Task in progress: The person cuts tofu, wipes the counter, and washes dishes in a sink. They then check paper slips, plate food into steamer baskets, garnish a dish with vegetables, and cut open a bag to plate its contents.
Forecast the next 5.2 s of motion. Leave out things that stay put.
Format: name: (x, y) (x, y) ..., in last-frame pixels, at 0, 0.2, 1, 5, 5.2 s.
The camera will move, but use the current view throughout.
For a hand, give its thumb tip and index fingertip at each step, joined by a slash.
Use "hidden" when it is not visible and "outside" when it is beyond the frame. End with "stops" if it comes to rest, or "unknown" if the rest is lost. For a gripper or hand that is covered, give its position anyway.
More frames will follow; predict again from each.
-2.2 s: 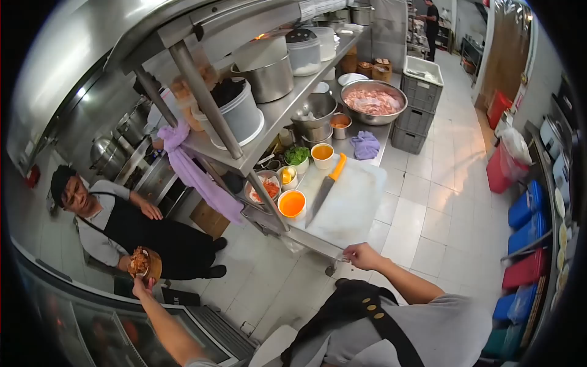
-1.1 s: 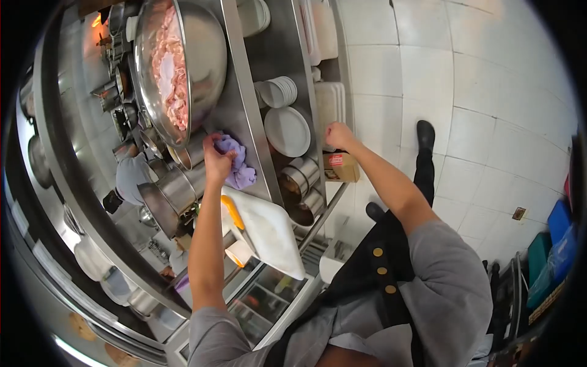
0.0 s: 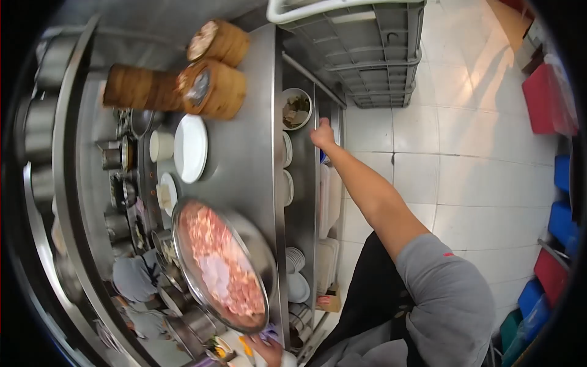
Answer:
left hand: (269, 334)/(261, 328) (329, 287)/(327, 282) (255, 101)/(250, 111) unknown
right hand: (310, 127)/(319, 119) (306, 109)/(316, 104) (306, 88)/(308, 85) unknown

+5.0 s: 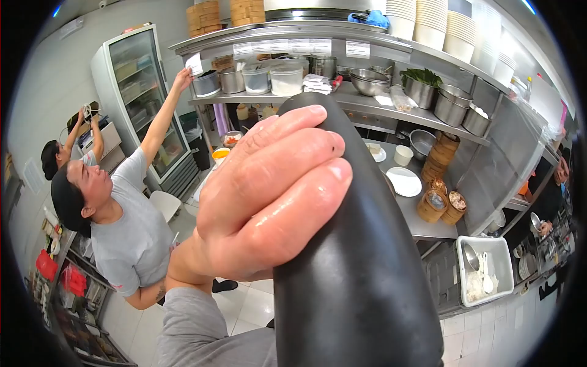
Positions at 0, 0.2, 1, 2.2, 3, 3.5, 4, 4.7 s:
black drinking bottle: hidden hidden (356, 271) (380, 283) hidden hidden hidden hidden
stacked bamboo steamers with dumplings: (454, 207) (454, 207) (454, 207) (454, 207) (454, 207) (454, 207) (454, 209) (468, 205)
left hand: (350, 184)/(333, 160) (385, 187)/(380, 163) (381, 193)/(379, 168) (293, 319)/(295, 318) (286, 337)/(283, 334) (299, 326)/(294, 325) (430, 243)/(430, 242) (460, 204)/(452, 204)

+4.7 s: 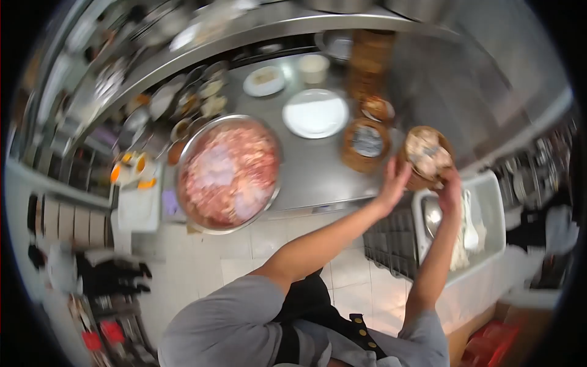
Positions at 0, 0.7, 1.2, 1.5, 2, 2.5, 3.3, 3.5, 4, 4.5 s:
stacked bamboo steamers with dumplings: (427, 156) (132, 223) (132, 212) stops
bamboo steamer basket with liner: (366, 143) (366, 143) (366, 143) (366, 143) (368, 143) (417, 158) (335, 161) (283, 159) (160, 209) (158, 198)
perforated steamer liner: (366, 140) (366, 140) (366, 140) (366, 140) (368, 141) (418, 156) (336, 160) (284, 157) (157, 211) (155, 199)
left hand: (407, 163)/(396, 152) (116, 233)/(125, 228) (125, 222)/(131, 219) (118, 230)/(112, 225) (337, 167)/(339, 164) (350, 146)/(346, 144) (331, 183)/(321, 140) (281, 181)/(259, 137) (124, 229)/(119, 231) (49, 179)/(46, 171)
right hand: (444, 170)/(441, 158) (138, 225)/(140, 212) (136, 219)/(144, 202) (192, 213)/(189, 204) (386, 148)/(388, 154) (437, 164)/(438, 169) (351, 161)/(351, 154) (302, 154)/(306, 150) (156, 205)/(162, 202) (133, 213)/(138, 203)

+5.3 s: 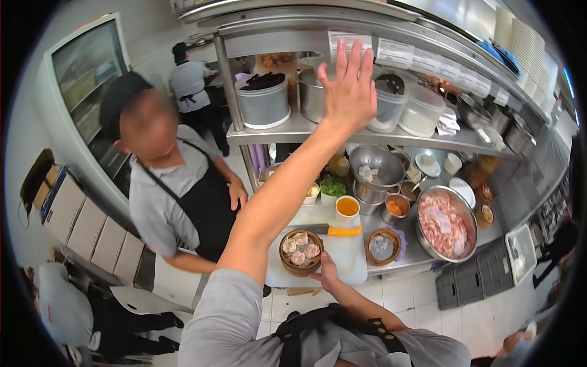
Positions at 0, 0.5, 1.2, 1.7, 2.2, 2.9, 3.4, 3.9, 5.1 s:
bamboo steamer basket with liner: (382, 246) (382, 246) (437, 246) (485, 233) (479, 226) stops
perforated steamer liner: (382, 246) (382, 246) (431, 248) (482, 234) (478, 232) (473, 229) stops
bamboo steamer with chicken feet: (484, 194) (484, 194) (484, 194) (484, 194) (483, 194) (498, 185) (471, 197) (321, 260) (219, 243)
left hand: (371, 81)/(369, 48) (409, 196)/(409, 195) (410, 310)/(409, 308) (499, 215)/(499, 214) (477, 205)/(476, 203) (490, 183)/(488, 186) (470, 201)/(464, 204) (341, 261)/(338, 261) (481, 226)/(478, 219)
right hand: (323, 251)/(320, 249) (359, 295)/(357, 287) (449, 250)/(450, 243) (488, 238)/(490, 239) (493, 209)/(491, 209) (498, 194)/(497, 191) (487, 205)/(485, 194) (438, 271)/(437, 267) (484, 218)/(483, 219)

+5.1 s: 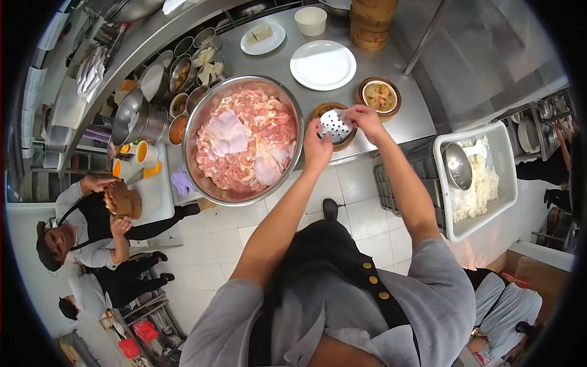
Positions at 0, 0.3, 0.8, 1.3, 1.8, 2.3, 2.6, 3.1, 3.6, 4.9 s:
dark bamboo steamer basket: hidden hidden hidden hidden hidden hidden hidden (53, 185) (123, 198) (143, 203)
left hand: (328, 131)/(320, 118) (327, 135)/(328, 116) (323, 133)/(314, 120) (327, 129)/(326, 115) (327, 145)/(306, 138) (329, 148)/(320, 134) unknown
right hand: (347, 112)/(345, 114) (350, 111)/(348, 112) (337, 122)/(339, 128) (346, 117)/(344, 109) (389, 108)/(398, 105) (410, 90)/(413, 86) (362, 83)/(371, 71) (203, 198)/(206, 187) (250, 199)/(249, 199) (232, 220)/(234, 218)

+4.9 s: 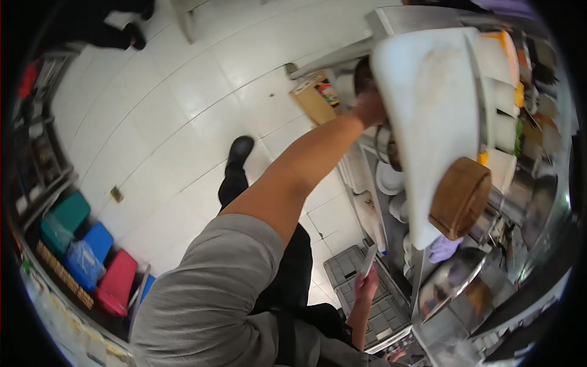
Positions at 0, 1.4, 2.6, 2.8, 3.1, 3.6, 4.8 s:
small white dish: (369, 261) (475, 195) stops
plastic bag of brown food: hidden (372, 196) (494, 126) (528, 163) (533, 221) (513, 240) (515, 213)
knife with orange handle: (482, 151) (484, 157) (454, 280) (484, 275) (499, 260) (500, 248) (466, 290)
left hand: (389, 107)/(395, 94) (355, 208)/(365, 168) (505, 129)/(502, 121) (544, 143)/(543, 145) (550, 208)/(546, 212) (527, 231)/(526, 231) (535, 196)/(533, 197)
right hand: (373, 266)/(372, 262) (482, 188)/(489, 181) (413, 322)/(417, 309) (459, 315)/(464, 290) (482, 296)/(486, 271) (485, 282)/(487, 261) (450, 317)/(461, 300)

